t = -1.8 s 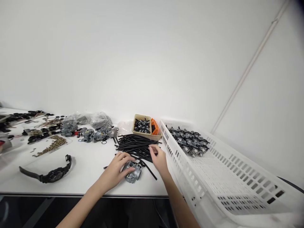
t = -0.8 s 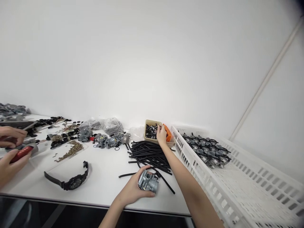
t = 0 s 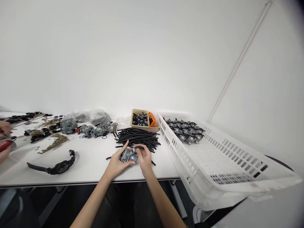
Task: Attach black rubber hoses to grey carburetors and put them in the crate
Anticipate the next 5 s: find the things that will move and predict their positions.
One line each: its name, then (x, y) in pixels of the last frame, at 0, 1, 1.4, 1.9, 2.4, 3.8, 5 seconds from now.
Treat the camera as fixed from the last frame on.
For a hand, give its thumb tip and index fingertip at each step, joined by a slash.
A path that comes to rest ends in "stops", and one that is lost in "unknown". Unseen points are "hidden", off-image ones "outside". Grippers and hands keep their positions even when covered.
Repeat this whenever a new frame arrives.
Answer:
grey carburetor: (129, 155) (128, 156) (128, 156) (127, 164) stops
left hand: (134, 161)/(128, 141) (135, 162)/(128, 141) (134, 162)/(129, 141) (128, 157)/(128, 154) (129, 157)/(130, 157) stops
right hand: (137, 148)/(136, 146) (135, 151)/(135, 149) (135, 153)/(133, 149) (134, 153)/(132, 150) (133, 152)/(132, 149) (127, 149)/(128, 148) (132, 151)/(133, 153)

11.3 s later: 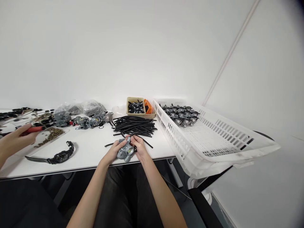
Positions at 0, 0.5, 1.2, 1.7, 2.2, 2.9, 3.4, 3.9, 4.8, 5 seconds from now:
grey carburetor: (125, 151) (125, 151) (117, 148) (117, 149) (117, 150) (117, 150) (117, 150) stops
carburetor cap with short black elbow: (131, 136) (131, 136) (125, 136) (125, 135) (124, 133) (126, 132) (126, 132) (127, 133) (123, 135) (124, 135)
left hand: (124, 140)/(128, 140) (120, 139)/(126, 139) (116, 135)/(125, 140) (117, 136)/(123, 144) (117, 137)/(123, 144) (117, 136)/(122, 146) unknown
right hand: (131, 137)/(127, 138) (132, 135)/(127, 134) (133, 136)/(130, 133) (128, 134)/(125, 134) (123, 136)/(122, 137) (122, 138)/(120, 136) (126, 137)/(120, 127) (124, 143)/(119, 138) (122, 137)/(120, 133) (126, 140)/(121, 135)

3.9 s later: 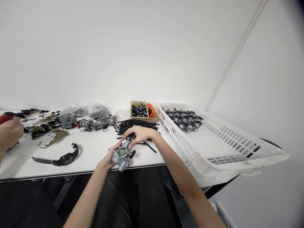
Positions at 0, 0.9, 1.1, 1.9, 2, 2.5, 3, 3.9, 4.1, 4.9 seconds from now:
carburetor cap with short black elbow: (132, 137) (127, 138) (129, 139) (138, 137) (138, 138) (133, 138) (135, 136) (134, 138) stops
left hand: (123, 140)/(126, 149) (123, 140)/(127, 150) (123, 140)/(129, 148) (124, 140)/(133, 144) (124, 140)/(132, 145) (124, 140)/(132, 143) stops
right hand: (128, 147)/(123, 142) (127, 140)/(124, 136) (130, 144)/(126, 139) (139, 132)/(141, 132) (139, 133)/(139, 132) (137, 136)/(138, 137) (139, 134)/(139, 133) (132, 141)/(130, 138) stops

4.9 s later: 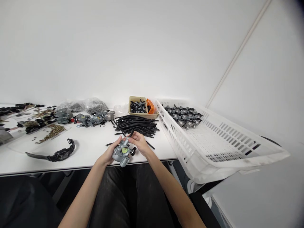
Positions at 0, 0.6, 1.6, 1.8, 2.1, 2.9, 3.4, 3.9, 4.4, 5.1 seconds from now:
grey carburetor: (123, 153) (123, 153) (124, 153) (123, 153) (122, 152) (124, 154) (124, 153) (124, 153) (124, 148) (124, 146)
left hand: (123, 137)/(131, 138) (123, 137)/(130, 138) (124, 137)/(131, 138) (123, 137)/(130, 138) (123, 137)/(130, 138) (124, 137)/(131, 138) (124, 138)/(130, 137) (123, 137)/(130, 136) (114, 134)/(125, 132) (117, 139)/(121, 133)

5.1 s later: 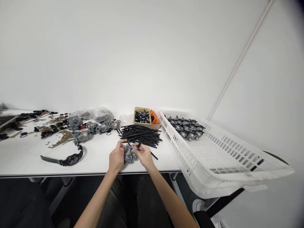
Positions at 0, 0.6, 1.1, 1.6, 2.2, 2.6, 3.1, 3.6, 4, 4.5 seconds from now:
grey carburetor: (130, 155) (127, 153) (115, 148) (114, 151) (115, 148) (117, 148) (120, 146) stops
carburetor cap with short black elbow: (138, 146) (127, 138) (108, 133) (107, 136) (108, 134) (109, 133) (114, 132) stops
black rubber hose: hidden hidden hidden (143, 126) (147, 138) (146, 130) (141, 136) (141, 136) (142, 138) (147, 150)
left hand: (124, 147)/(127, 141) (121, 141)/(132, 145) (109, 143)/(118, 140) (110, 145)/(117, 140) (110, 143)/(118, 140) (109, 143)/(118, 140) (109, 143)/(120, 140) stops
right hand: (132, 150)/(132, 145) (127, 143)/(121, 138) (140, 135)/(138, 133) (150, 130)/(148, 126) (149, 128)/(148, 124) (147, 129)/(143, 132) (144, 131)/(141, 134) (138, 137)/(136, 139) (129, 147)/(129, 146) (128, 148)/(128, 149)

